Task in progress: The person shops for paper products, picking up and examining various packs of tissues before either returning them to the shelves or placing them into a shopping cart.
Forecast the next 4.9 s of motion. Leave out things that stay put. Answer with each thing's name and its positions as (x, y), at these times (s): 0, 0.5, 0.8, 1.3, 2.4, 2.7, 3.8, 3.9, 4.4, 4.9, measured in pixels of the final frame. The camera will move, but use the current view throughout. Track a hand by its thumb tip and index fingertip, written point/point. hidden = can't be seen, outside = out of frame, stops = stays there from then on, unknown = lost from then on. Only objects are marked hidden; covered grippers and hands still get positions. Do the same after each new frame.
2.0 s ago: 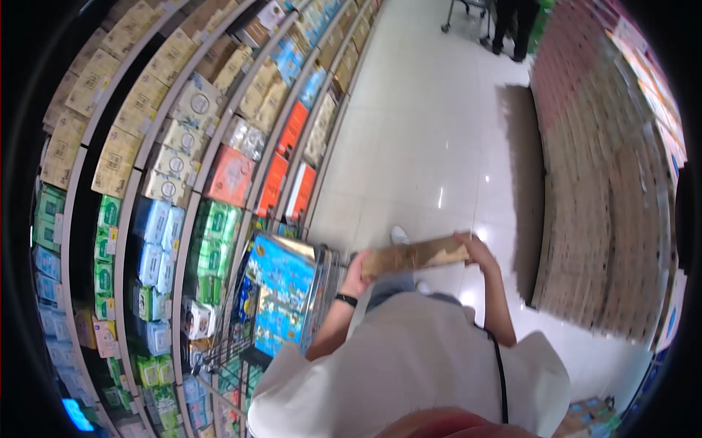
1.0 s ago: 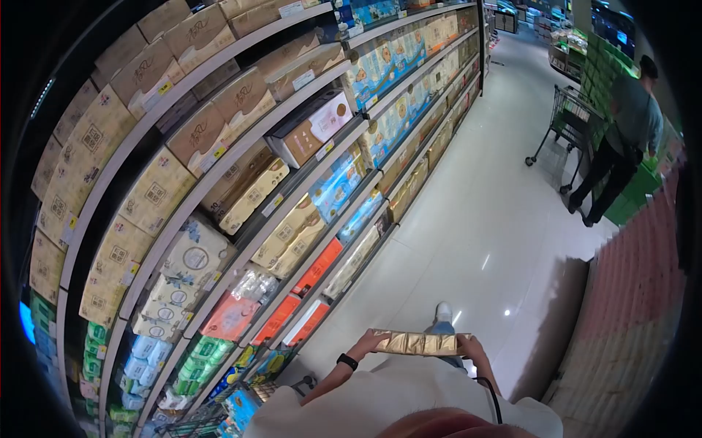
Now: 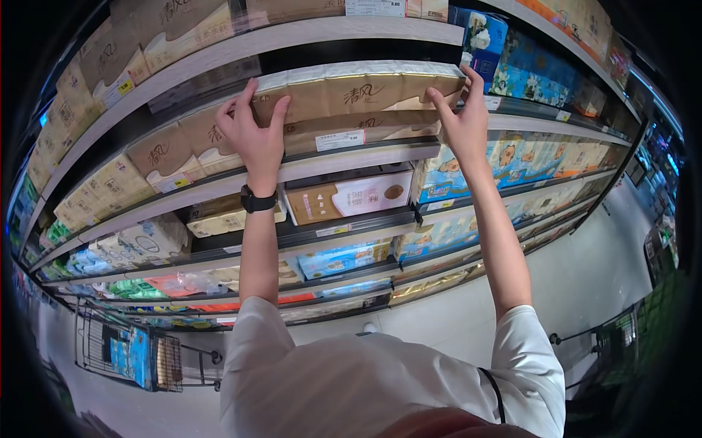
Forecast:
long gold-brown tissue pack: (360, 92) (360, 87) (358, 94) (330, 104) (330, 104) (330, 104) (330, 104) (330, 104) hidden hidden
metal shopping cart: (129, 353) (129, 353) (129, 353) (129, 353) (129, 353) (128, 352) (141, 374) (147, 379) (191, 405) (237, 412)
left hand: (281, 99)/(256, 85) (270, 145)/(268, 129) (248, 272)/(243, 258) outside (183, 420)/(180, 416) (137, 395)/(129, 381) (169, 422)/(167, 415) (176, 428)/(174, 421) outside outside
right hand: (434, 91)/(459, 74) (431, 97)/(431, 80) (416, 110)/(418, 92) (399, 330)/(396, 330) (203, 393)/(209, 390) (146, 394)/(144, 386) (182, 432)/(176, 423) outside/(184, 431) outside outside/(331, 434)

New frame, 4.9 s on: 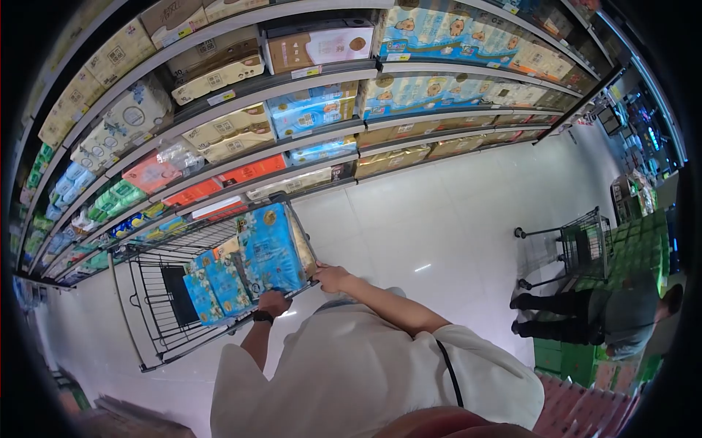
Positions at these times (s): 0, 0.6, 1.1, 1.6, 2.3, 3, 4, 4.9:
metal shopping cart: (219, 283) (300, 233) (334, 212) (326, 205) (317, 209) stops
small blue floral tissue pack: (201, 293) (201, 293) (201, 293) (201, 293) (300, 216) (337, 138) (543, 195) outside
left hand: (291, 301)/(279, 302) (385, 239)/(370, 243) (415, 230)/(402, 226) (369, 216)/(366, 215) (294, 210)/(287, 220) (329, 166)/(310, 157) (521, 193)/(512, 173) outside
right hand: (326, 286)/(315, 281) (420, 221)/(408, 218) (450, 214)/(439, 208) (441, 203)/(438, 200) (307, 222)/(323, 222) (374, 161)/(377, 158) (548, 205)/(543, 189) outside

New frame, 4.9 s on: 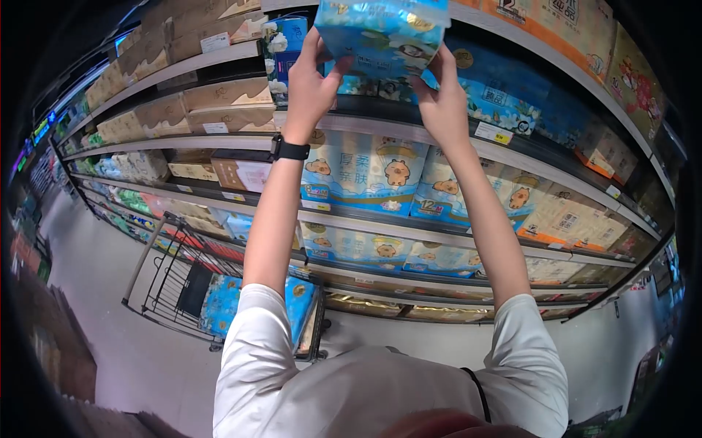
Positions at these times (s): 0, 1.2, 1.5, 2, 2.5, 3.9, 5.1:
small blue floral tissue pack: (381, 38) (346, 62) stops
small blue floral tissue pack: (237, 315) (237, 315) (237, 315) (237, 315) (236, 310) (264, 360) (524, 141)
left hand: (351, 63)/(325, 20) (319, 436)/(319, 437) outside (193, 410)/(196, 410) (211, 312)/(212, 312) (212, 355)/(235, 337) (434, 138)/(428, 81)
right hand: (415, 79)/(435, 43) (436, 348)/(436, 345) (429, 371)/(431, 372) (243, 333)/(243, 333) (231, 288)/(241, 285) (228, 388)/(262, 379) (477, 178)/(483, 164)

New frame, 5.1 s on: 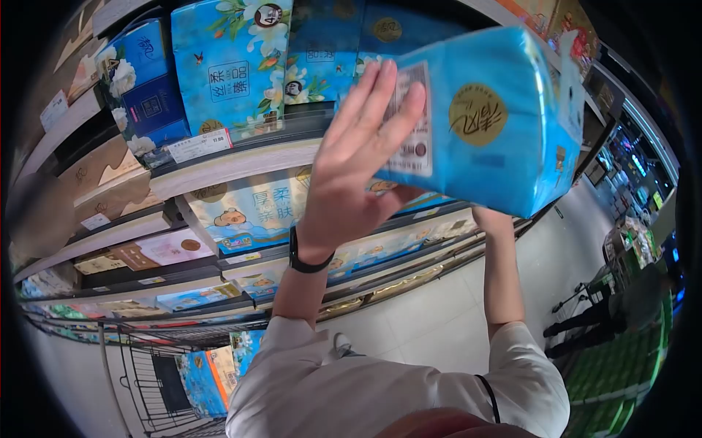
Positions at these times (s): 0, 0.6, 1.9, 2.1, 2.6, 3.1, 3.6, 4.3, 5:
small blue floral tissue pack: (477, 120) (353, 58) (342, 64) stops
large blue floral tissue pack: (248, 348) (248, 348) (248, 348) (248, 348) (263, 369) (262, 367) (247, 383) outside (439, 410)
left hand: (422, 182)/(424, 97) (344, 70)/(309, 43) outside outside outside (244, 375)/(244, 371) (223, 393)/(239, 390) (322, 408)/(343, 401) (415, 396)/(411, 397)
right hand: (452, 192)/(456, 173) (395, 48)/(383, 55) (377, 335)/(378, 334) (291, 365)/(295, 367) (281, 390)/(292, 383) (266, 375)/(275, 374) (247, 406)/(277, 389) outside (478, 411)/(468, 407)

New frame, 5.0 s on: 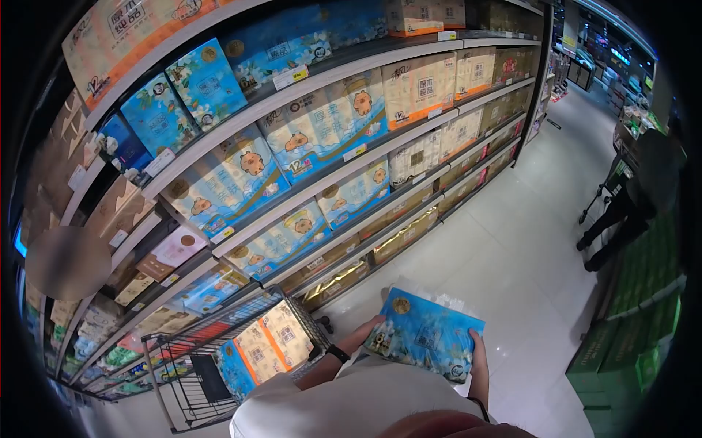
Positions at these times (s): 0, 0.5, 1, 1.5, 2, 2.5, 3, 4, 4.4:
large blue floral tissue pack: (426, 334) (394, 112) (296, 35) (286, 48) (276, 56) stops
left hand: (385, 317)/(391, 323) (351, 143)/(334, 120) (255, 67)/(238, 56) (287, 91)/(283, 78) (459, 383)/(462, 385) (443, 408)/(444, 405) outside (228, 387)/(235, 397) (228, 390)/(249, 401)
right hand: (473, 329)/(464, 328) (469, 121)/(471, 116) (349, 24)/(354, 3) (348, 34)/(346, 23) (467, 247)/(468, 249) (392, 279)/(396, 279) (293, 373)/(296, 365) (224, 362)/(230, 351) (213, 360)/(224, 345)

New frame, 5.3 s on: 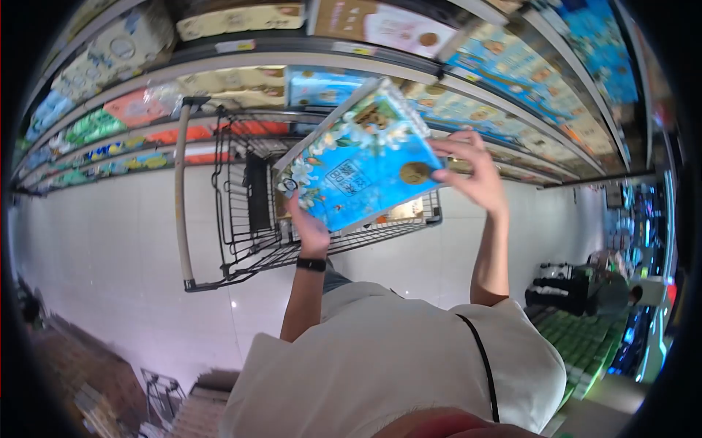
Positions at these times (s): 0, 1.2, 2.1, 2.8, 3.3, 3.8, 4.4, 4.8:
large blue floral tissue pack: (356, 164) (531, 264) (544, 234) (590, 150) (600, 73) (588, 58) (585, 49) (585, 49)
left hand: (293, 197)/(304, 186) (539, 259)/(547, 263) (574, 215)/(565, 206) (620, 184)/(628, 166) (633, 120)/(637, 117) (636, 126)/(640, 124) (550, 192)/(548, 185) (503, 312)/(500, 313)
right hand: (433, 177)/(436, 135) (588, 284)/(595, 267) (580, 245)/(575, 240) (618, 190)/(622, 181) (631, 130)/(634, 124) (636, 122)/(630, 111) (599, 158)/(597, 157) (539, 229)/(540, 232)

